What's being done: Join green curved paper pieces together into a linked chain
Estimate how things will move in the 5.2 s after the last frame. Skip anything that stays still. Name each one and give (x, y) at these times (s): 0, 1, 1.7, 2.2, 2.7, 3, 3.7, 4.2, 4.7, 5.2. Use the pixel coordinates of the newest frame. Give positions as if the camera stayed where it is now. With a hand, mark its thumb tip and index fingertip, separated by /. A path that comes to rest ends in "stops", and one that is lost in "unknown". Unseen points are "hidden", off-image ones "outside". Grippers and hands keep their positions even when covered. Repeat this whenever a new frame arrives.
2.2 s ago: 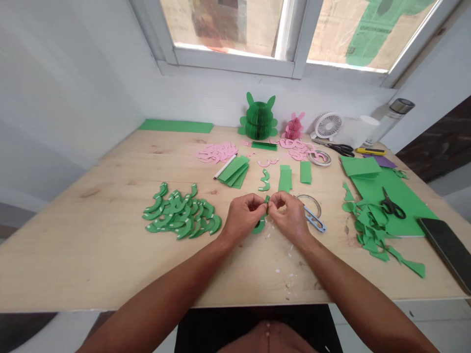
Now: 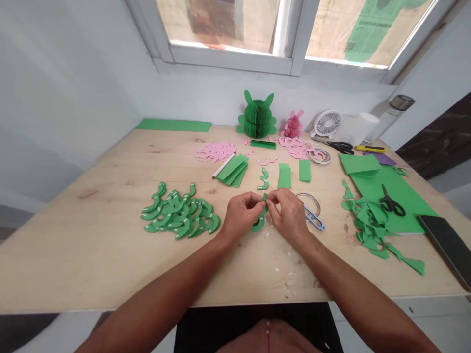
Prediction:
green wavy paper piece: (263, 212) (263, 212) (263, 213) (264, 210) (264, 210) (265, 207) (264, 208) (263, 211) (264, 210) (267, 200)
left hand: (266, 204)/(264, 207) (269, 201)/(266, 203) (270, 203)/(268, 205) (268, 203)/(266, 206) (265, 202)/(264, 204) (260, 197)/(259, 203) (265, 196)/(264, 196) (268, 199)/(265, 204) stops
right hand: (270, 201)/(268, 203) (272, 198)/(268, 199) (270, 200)/(269, 202) (272, 200)/(271, 203) (270, 198)/(271, 202) (272, 194)/(274, 198) (272, 193)/(273, 197) (268, 197)/(270, 201) (270, 195)/(272, 199) (275, 190)/(272, 195)

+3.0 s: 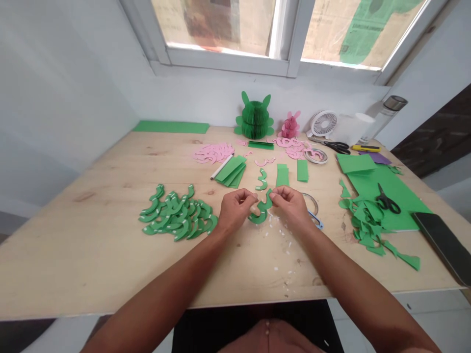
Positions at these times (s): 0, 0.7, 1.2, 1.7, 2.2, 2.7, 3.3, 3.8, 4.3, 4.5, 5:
green wavy paper piece: (263, 207) (263, 208) (261, 211) (262, 209) (265, 200) (266, 202) (264, 197) (267, 197) (263, 192) stops
left hand: (258, 197)/(257, 203) (263, 196)/(262, 196) (266, 199)/(263, 204) (265, 199)/(264, 202) (265, 199)/(262, 202) (265, 202)/(262, 207) (262, 197)/(261, 202) (269, 207)/(266, 204) (267, 202)/(260, 206) stops
right hand: (270, 193)/(272, 198) (270, 193)/(271, 197) (266, 197)/(268, 201) (268, 195)/(270, 199) (273, 190)/(270, 195) (273, 192)/(274, 188) (270, 194)/(269, 193) (272, 193)/(274, 194) (266, 198)/(268, 200) stops

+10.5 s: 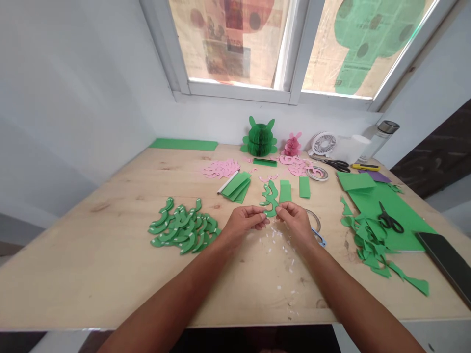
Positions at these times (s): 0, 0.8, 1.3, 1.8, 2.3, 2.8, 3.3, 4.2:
right hand: (276, 207)/(278, 213) (273, 210)/(277, 217) (277, 211)/(275, 210) (272, 216)/(267, 215) (272, 216)/(268, 215) stops

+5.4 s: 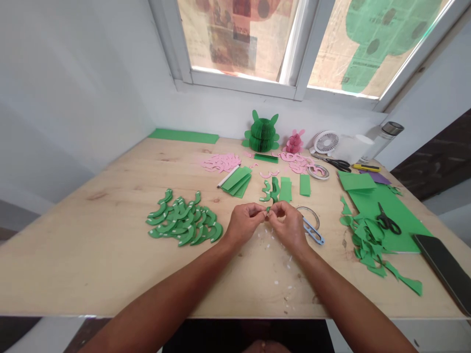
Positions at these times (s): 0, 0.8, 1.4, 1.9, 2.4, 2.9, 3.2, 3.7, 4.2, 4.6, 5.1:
right hand: (272, 214)/(271, 215) (277, 203)/(278, 198) (274, 206)/(277, 211) (273, 206)/(278, 214) (272, 207)/(276, 218) (275, 206)/(281, 220) (274, 209)/(277, 222) (272, 211)/(272, 221) stops

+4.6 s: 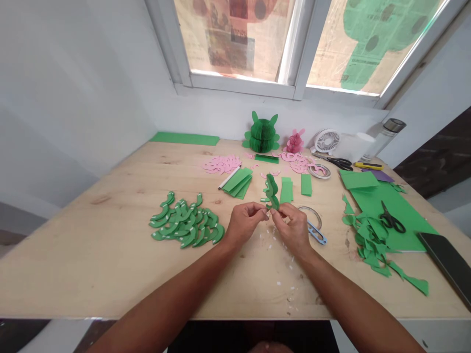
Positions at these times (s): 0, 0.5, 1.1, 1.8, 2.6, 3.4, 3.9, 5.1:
left hand: (268, 211)/(269, 214) (270, 213)/(269, 215) (268, 213)/(269, 215) (268, 211)/(269, 213) (266, 212)/(267, 215) (269, 213)/(269, 213) (270, 213)/(269, 214) (271, 222)/(269, 227)

